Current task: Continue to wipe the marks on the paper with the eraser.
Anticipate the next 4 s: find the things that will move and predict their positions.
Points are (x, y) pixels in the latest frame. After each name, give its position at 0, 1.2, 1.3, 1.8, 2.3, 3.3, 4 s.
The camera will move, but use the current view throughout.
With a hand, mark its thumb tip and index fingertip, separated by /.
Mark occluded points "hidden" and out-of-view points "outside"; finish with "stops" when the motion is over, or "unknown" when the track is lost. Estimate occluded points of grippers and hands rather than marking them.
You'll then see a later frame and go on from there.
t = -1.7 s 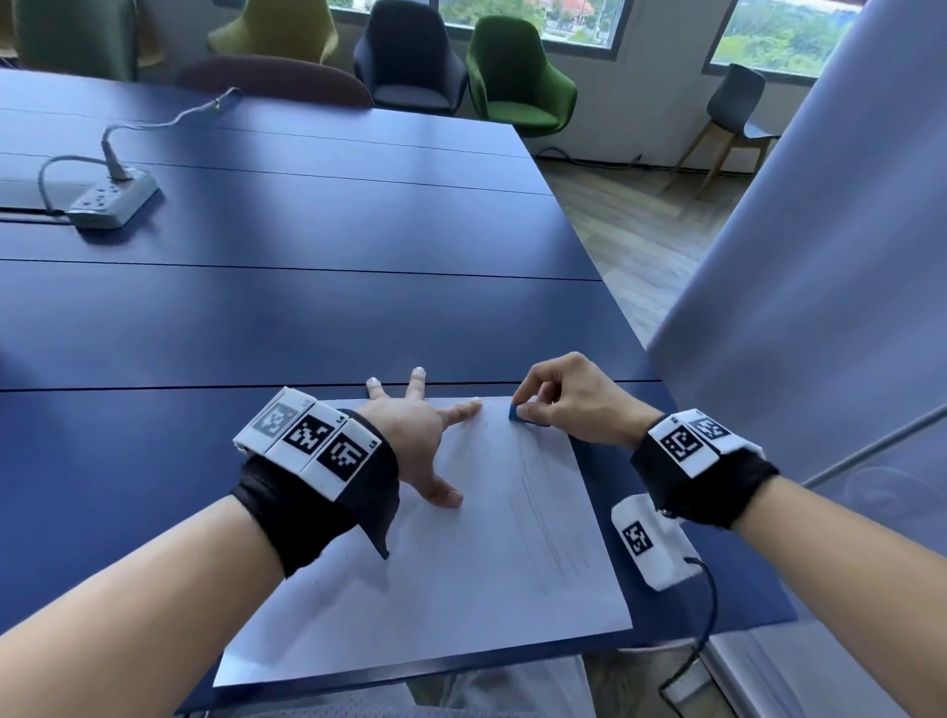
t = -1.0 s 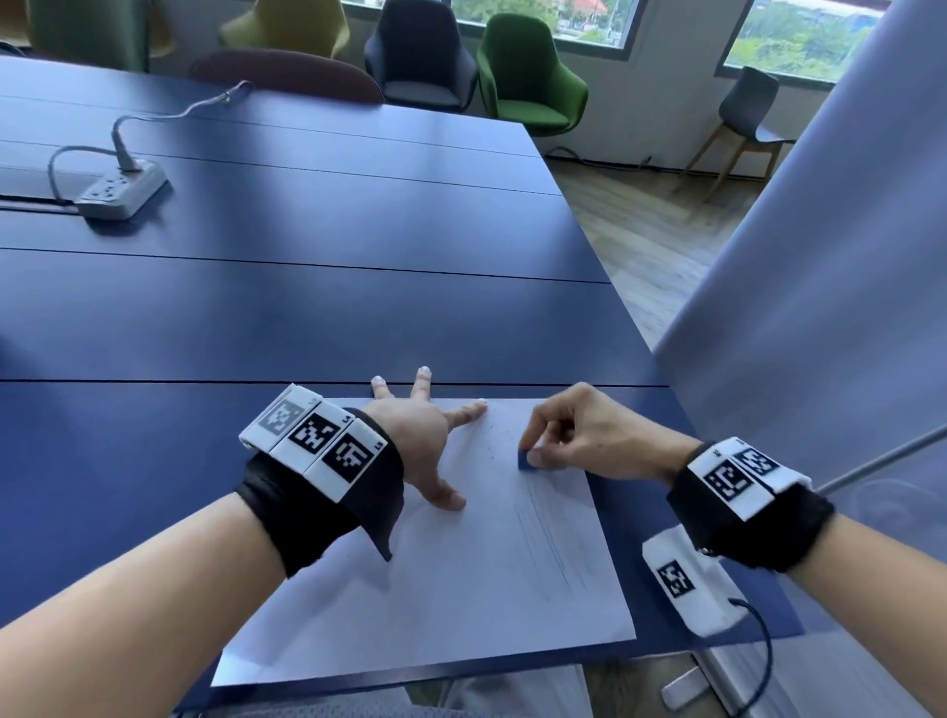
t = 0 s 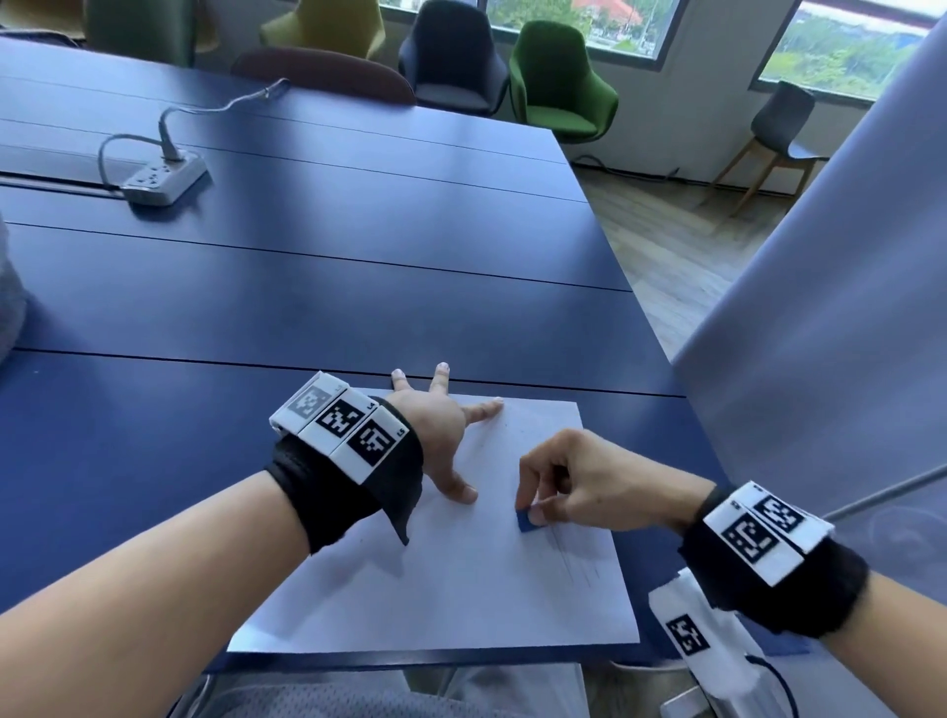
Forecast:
small blue eraser: (527, 518) (551, 575) (559, 589) (537, 463) (553, 482) (542, 504) (544, 537)
right hand: (531, 512)/(524, 515) (554, 572)/(550, 571) (558, 582)/(552, 581) (540, 462)/(537, 459) (556, 479)/(555, 480) (547, 500)/(545, 502) (549, 528)/(541, 528)

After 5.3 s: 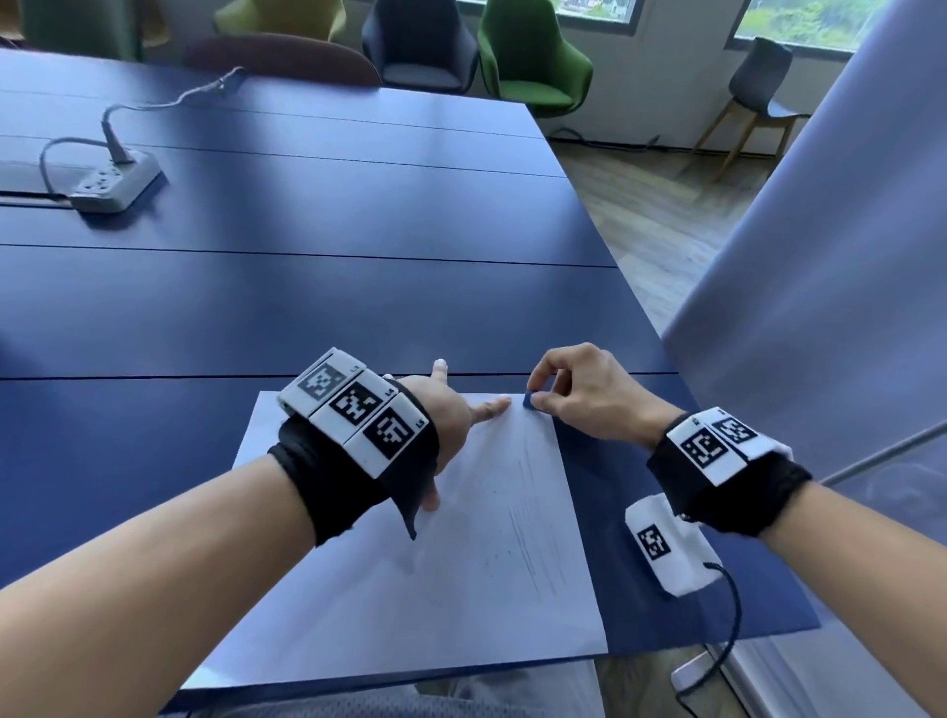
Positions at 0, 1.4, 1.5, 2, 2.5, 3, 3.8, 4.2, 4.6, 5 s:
small blue eraser: (530, 401) (517, 497) (511, 466) (517, 530) (517, 494) (517, 480) (529, 478) (538, 463) (521, 452) (515, 469)
left hand: (431, 504)/(506, 395) (432, 508)/(506, 394) (432, 507)/(506, 394) (435, 510)/(507, 393) (434, 506)/(508, 389) (421, 498)/(504, 418) (451, 583)/(512, 429) (451, 583)/(519, 435) (451, 584)/(500, 421) (454, 581)/(493, 417)
right hand: (530, 398)/(532, 398) (518, 491)/(514, 491) (519, 463)/(513, 462) (519, 529)/(513, 529) (527, 494)/(517, 497) (522, 479)/(515, 475) (533, 472)/(530, 474) (540, 461)/(538, 463) (525, 452)/(522, 455) (520, 469)/(517, 471)

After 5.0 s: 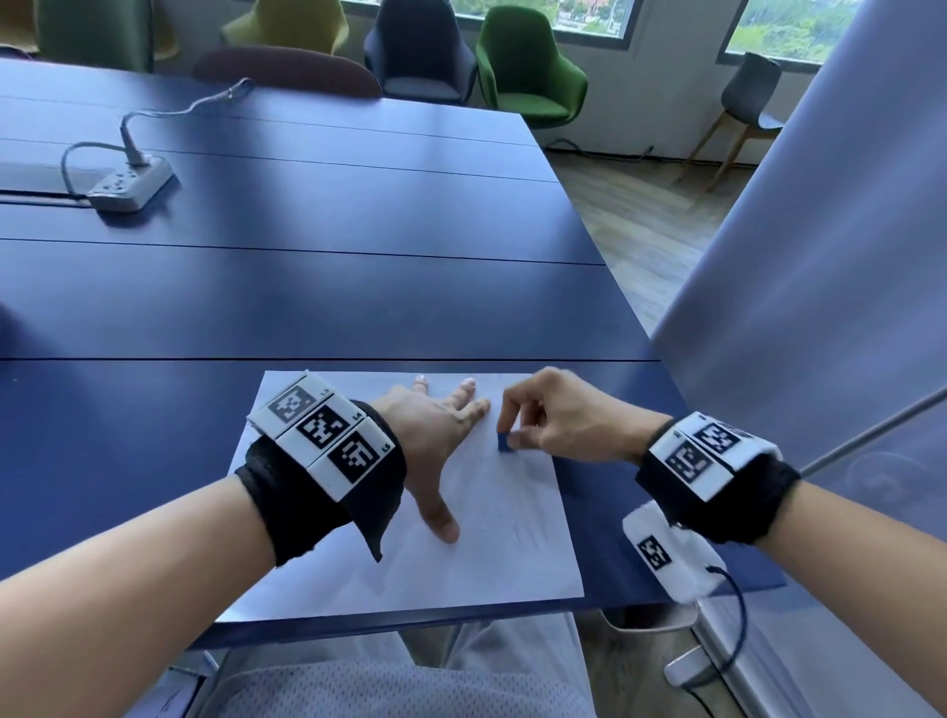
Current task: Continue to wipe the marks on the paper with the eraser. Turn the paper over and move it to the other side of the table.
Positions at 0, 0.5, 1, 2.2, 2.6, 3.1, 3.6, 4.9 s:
small blue eraser: (505, 441) (506, 464) (517, 535) (507, 463) (516, 498) (524, 496) (538, 498) (539, 485)
left hand: (447, 543)/(486, 397) (447, 541)/(510, 411) (448, 545)/(508, 410) (451, 543)/(511, 417) (451, 545)/(511, 414) (454, 544)/(516, 415) stops
right hand: (509, 442)/(506, 443) (514, 460)/(504, 462) (520, 531)/(510, 531) (517, 466)/(509, 469) (526, 499)/(518, 502) (532, 492)/(525, 495) (542, 498)/(540, 500) (544, 483)/(540, 484)

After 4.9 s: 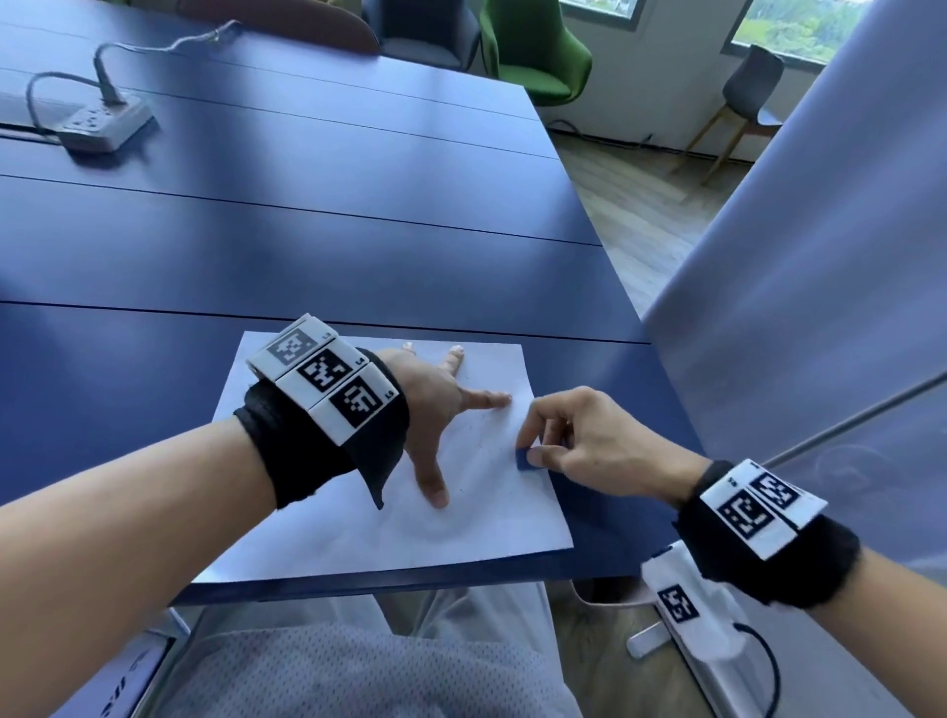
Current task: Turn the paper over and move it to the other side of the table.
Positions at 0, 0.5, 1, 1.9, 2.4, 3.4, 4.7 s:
white sheet of paper: (383, 444) (383, 444) (383, 444) (383, 444) (378, 444) (372, 373) (362, 252)
small blue eraser: (527, 457) (542, 484) hidden hidden hidden (590, 428) (590, 428)
left hand: (444, 512)/(512, 391) (440, 514)/(506, 386) (441, 510)/(478, 375) (439, 504)/(444, 370) (431, 502)/(440, 362) (217, 270)/(182, 288) (129, 130)/(142, 123)
right hand: (531, 456)/(527, 457) (547, 476)/(544, 480) (538, 380)/(547, 370) (496, 389)/(515, 344) (490, 375)/(505, 361) (510, 306)/(538, 317) (547, 295)/(559, 302)

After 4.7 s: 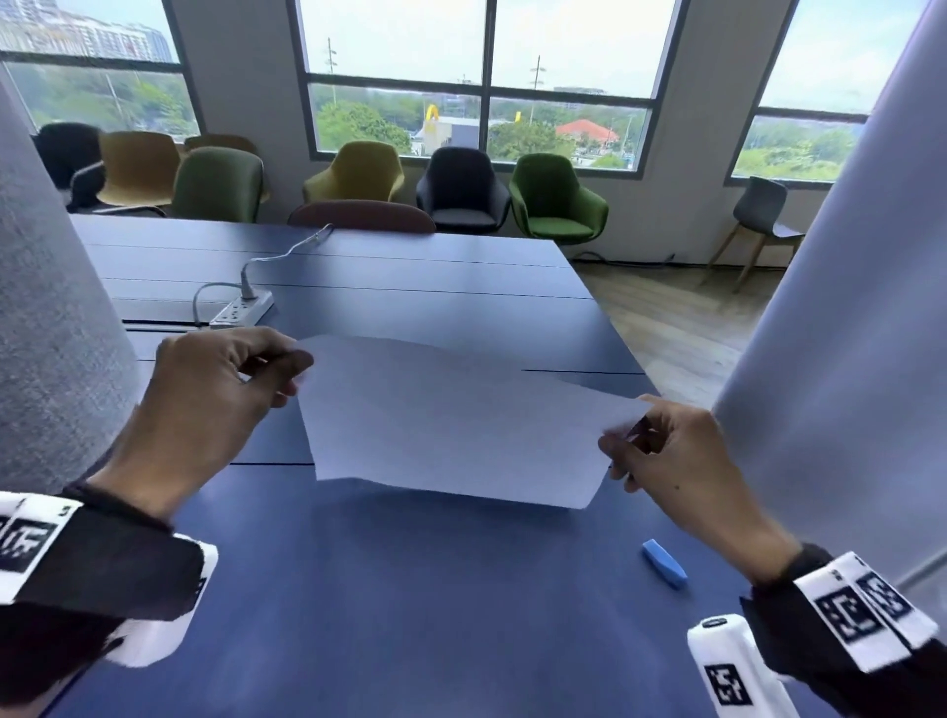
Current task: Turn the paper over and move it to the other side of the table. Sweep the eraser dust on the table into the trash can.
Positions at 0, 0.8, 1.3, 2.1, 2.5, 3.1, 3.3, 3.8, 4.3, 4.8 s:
white sheet of paper: (462, 423) (553, 383) (541, 410) (554, 413) stops
small blue eraser: (664, 563) (648, 436) (619, 420) (625, 429) stops
left hand: (306, 352)/(323, 353) (461, 317)/(464, 320) (460, 348)/(452, 354) (260, 627)/(175, 596) (544, 617)/(473, 555) (425, 533)/(364, 477) (559, 589)/(511, 508) (376, 583)/(283, 546) (560, 526)/(488, 501) (542, 584)/(501, 502)
right hand: (606, 439)/(618, 446) (654, 454)/(655, 454) (626, 425)/(625, 426) (620, 635)/(607, 631) (627, 647)/(610, 625) (627, 658)/(609, 628) (625, 663)/(607, 633) (634, 661)/(613, 627) (639, 655)/(609, 630) (635, 654)/(608, 637)

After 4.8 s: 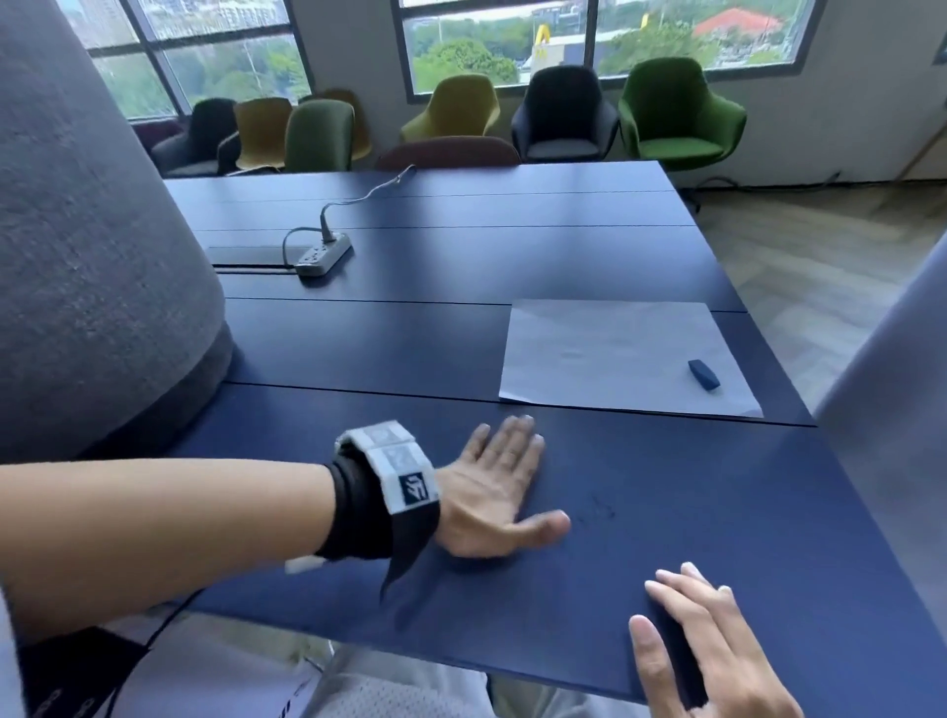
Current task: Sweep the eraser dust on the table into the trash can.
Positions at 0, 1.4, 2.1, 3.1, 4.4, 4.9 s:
left hand: (564, 528)/(538, 442) (289, 495)/(348, 449) (292, 503)/(352, 454) (720, 485)/(647, 463) unknown
right hand: (645, 615)/(632, 593) (393, 626)/(452, 568) (435, 548)/(494, 467) (541, 653)/(614, 604) (642, 551)/(705, 486) (671, 557)/(733, 502)

